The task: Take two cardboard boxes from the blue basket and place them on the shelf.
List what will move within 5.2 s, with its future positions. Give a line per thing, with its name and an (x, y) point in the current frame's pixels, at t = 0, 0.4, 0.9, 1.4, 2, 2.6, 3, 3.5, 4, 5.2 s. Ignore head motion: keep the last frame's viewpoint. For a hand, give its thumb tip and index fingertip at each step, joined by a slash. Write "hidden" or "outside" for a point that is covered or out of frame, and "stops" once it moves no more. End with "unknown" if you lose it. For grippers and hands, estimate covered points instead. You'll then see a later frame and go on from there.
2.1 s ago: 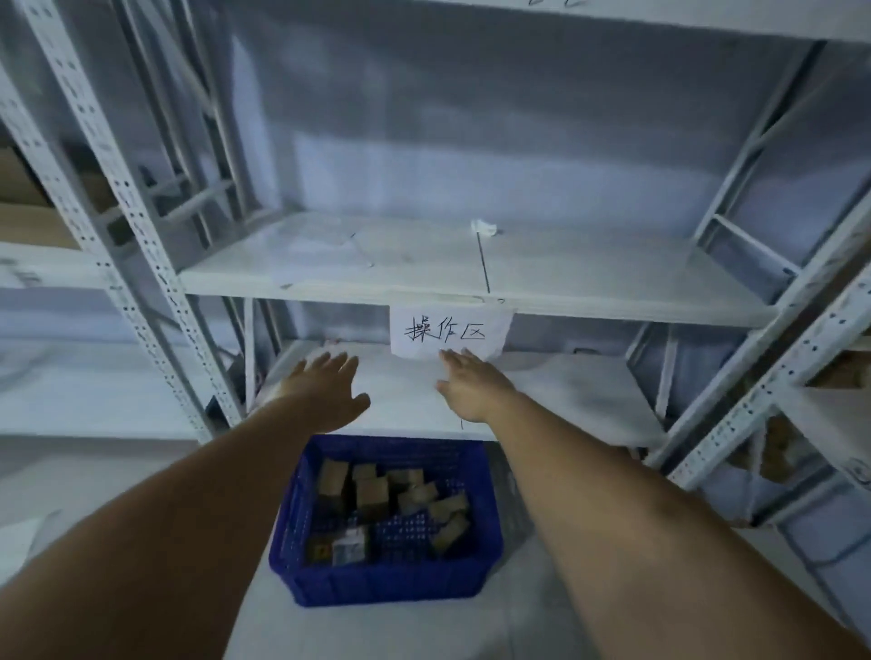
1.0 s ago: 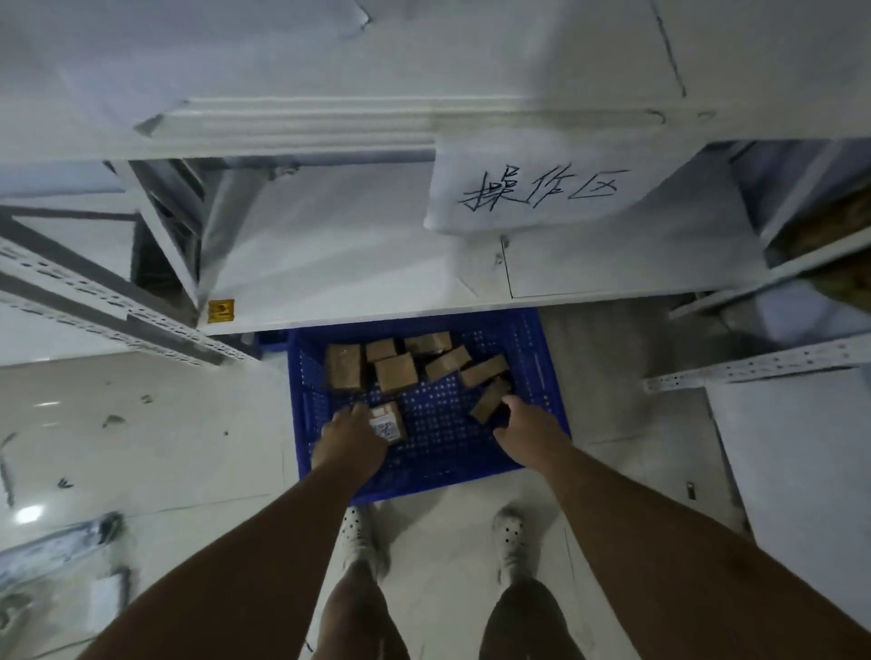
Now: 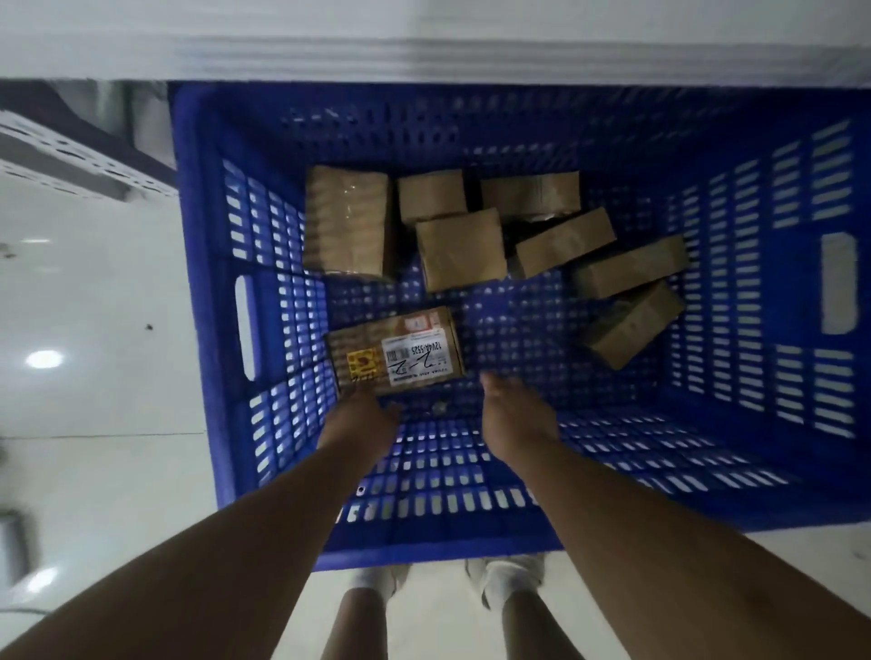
flat cardboard box with white 2-2 label and yellow sticker: (396, 352) (396, 352) (394, 353) (470, 353) (586, 358) outside hidden hidden hidden hidden
plain cardboard box marked 3-2: (350, 223) (350, 223) (350, 223) (340, 226) (347, 237) (613, 150) hidden hidden hidden hidden
left hand: (389, 401)/(377, 391) (401, 399)/(395, 390) (414, 355)/(407, 341) (384, 252)/(293, 207) (327, 254)/(240, 295) (662, 315)/(382, 210) unknown
right hand: (499, 414)/(485, 369) (447, 359)/(421, 323) (436, 375)/(408, 316) (481, 421)/(495, 336) (537, 392)/(584, 358) outside unknown

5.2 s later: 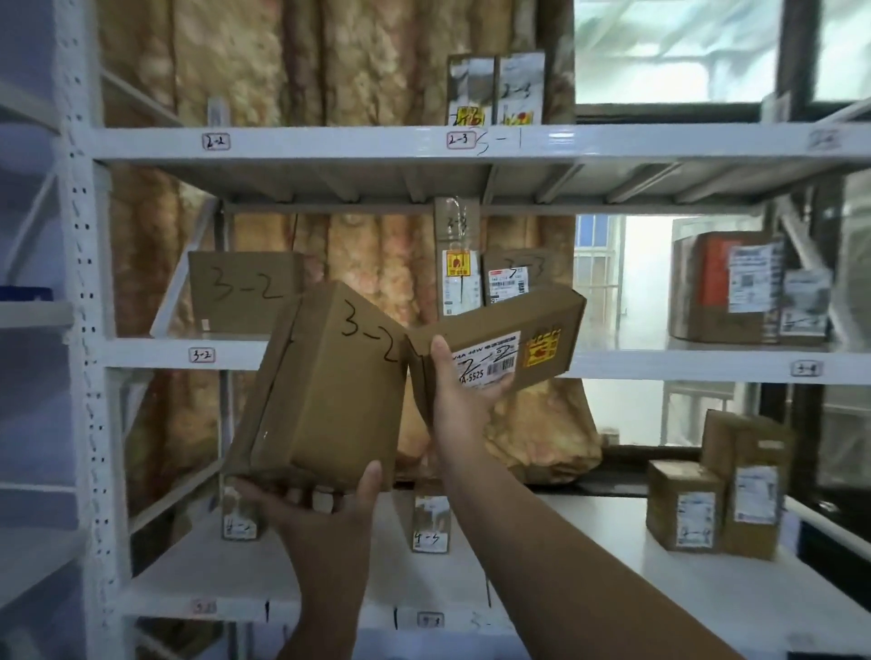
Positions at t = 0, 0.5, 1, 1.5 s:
flat cardboard box with white 2-2 label and yellow sticker: (497, 350) (470, 309) (473, 303) (493, 310)
plain cardboard box marked 3-2: (324, 388) (325, 321) (353, 304) (380, 297)
left hand: (374, 457)/(229, 457) (362, 376)/(260, 362) (387, 354)/(300, 328) (412, 346)/(328, 314)
right hand: (434, 342)/(509, 374) (408, 287)/(481, 331) (414, 268)/(491, 321) (436, 267)/(504, 335)

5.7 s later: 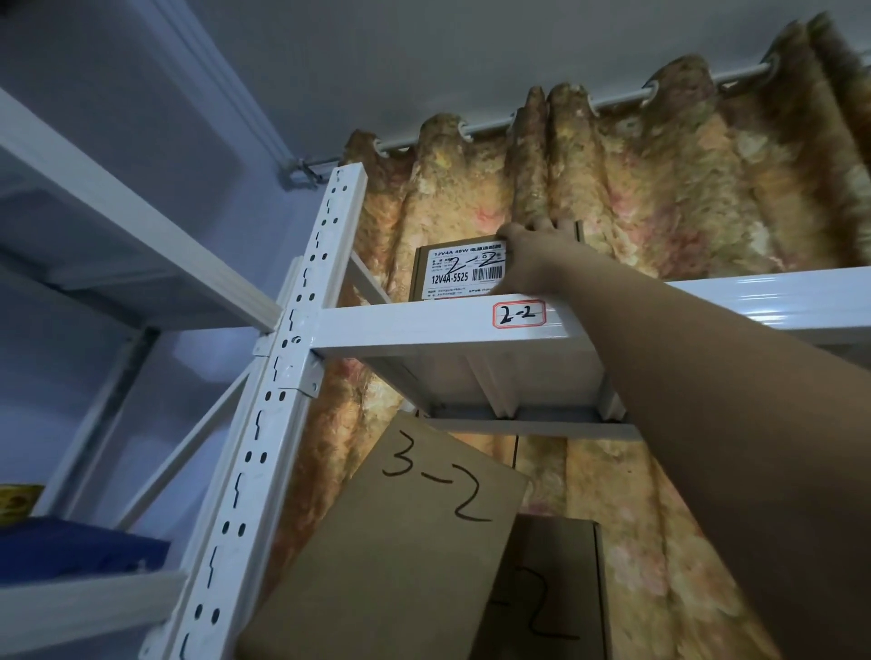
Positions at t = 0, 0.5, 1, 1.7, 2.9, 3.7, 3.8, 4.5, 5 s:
plain cardboard box marked 3-2: hidden hidden hidden (626, 606) (668, 638) (652, 622) stops

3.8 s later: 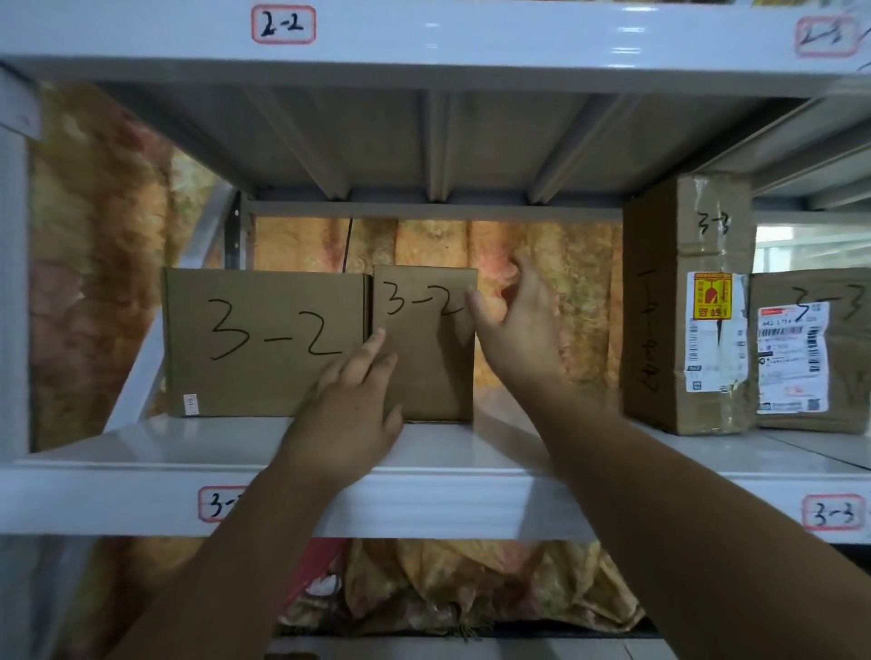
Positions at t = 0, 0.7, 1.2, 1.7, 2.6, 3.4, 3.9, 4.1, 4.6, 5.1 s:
left hand: (403, 395)/(391, 337) (374, 405)/(357, 327) (281, 450)/(243, 362) unknown
right hand: (467, 288)/(514, 251) (404, 363)/(408, 337) (354, 415)/(343, 380) outside unknown

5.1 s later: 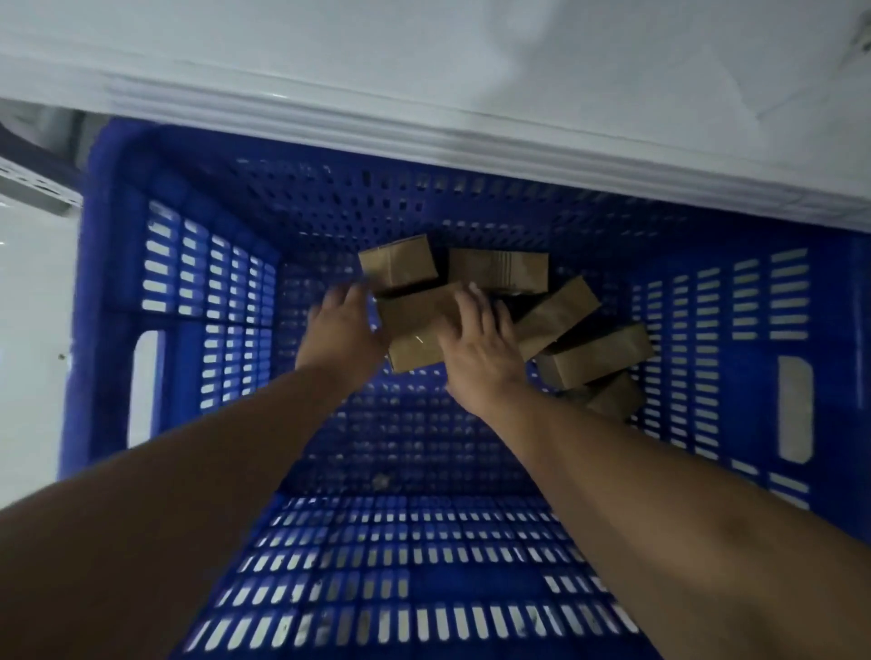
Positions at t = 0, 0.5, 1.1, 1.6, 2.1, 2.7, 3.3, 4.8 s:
cardboard box with large handwritten 2-2: (422, 327) (466, 340) (574, 347) outside hidden hidden hidden hidden
small cardboard box with white 2-3 label: (399, 264) (415, 280) (403, 346) (654, 302) hidden hidden hidden hidden
left hand: (382, 321)/(365, 271) (410, 299)/(384, 249) (371, 347)/(357, 371) (521, 336)/(514, 350) unknown
right hand: (459, 363)/(435, 302) (467, 388)/(510, 308) (638, 341)/(633, 344) outside unknown

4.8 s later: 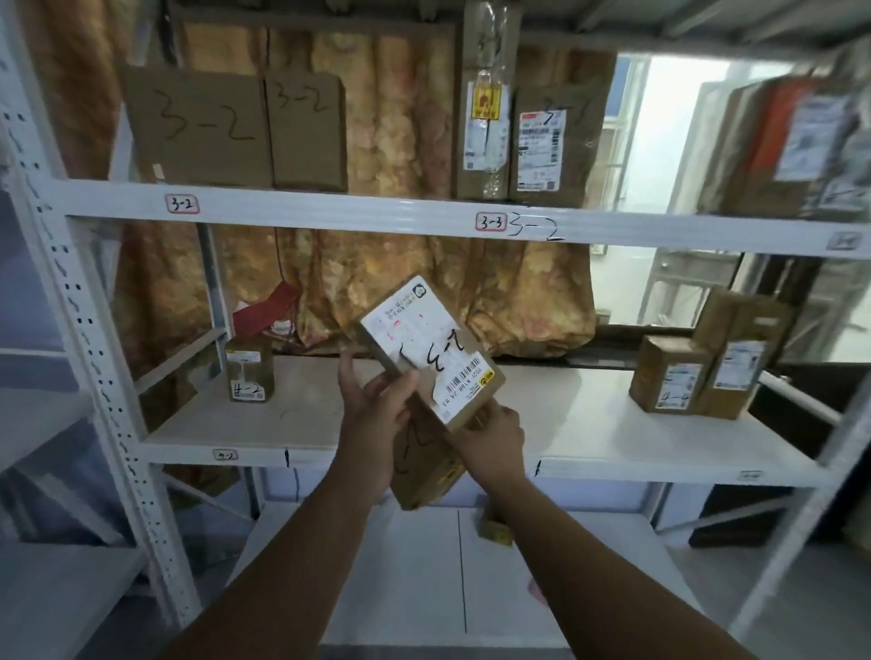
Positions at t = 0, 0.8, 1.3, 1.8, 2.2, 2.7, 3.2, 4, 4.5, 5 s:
cardboard box with large handwritten 2-2: (427, 460) (497, 383) (482, 374) (484, 344) (395, 325) (417, 237) (503, 136) (552, 125) (633, 42) outside
small cardboard box with white 2-3 label: (429, 352) (461, 303) (423, 324) (396, 255) (346, 208) (316, 103) (412, 75) (468, 137) (527, 63) outside
left hand: (418, 372)/(359, 341) (448, 310)/(426, 290) (396, 330)/(390, 298) (380, 283)/(368, 253) (339, 233)/(342, 230) (326, 130)/(314, 128) (409, 99)/(397, 96) (465, 153)/(456, 153) (529, 101)/(510, 85) outside
right hand: (437, 411)/(458, 411) (502, 338)/(531, 314) (490, 324)/(518, 307) (472, 299)/(502, 298) (391, 285)/(396, 269) (426, 173)/(425, 158) (532, 53)/(554, 38) (516, 179)/(594, 102) (563, 130)/outside outside

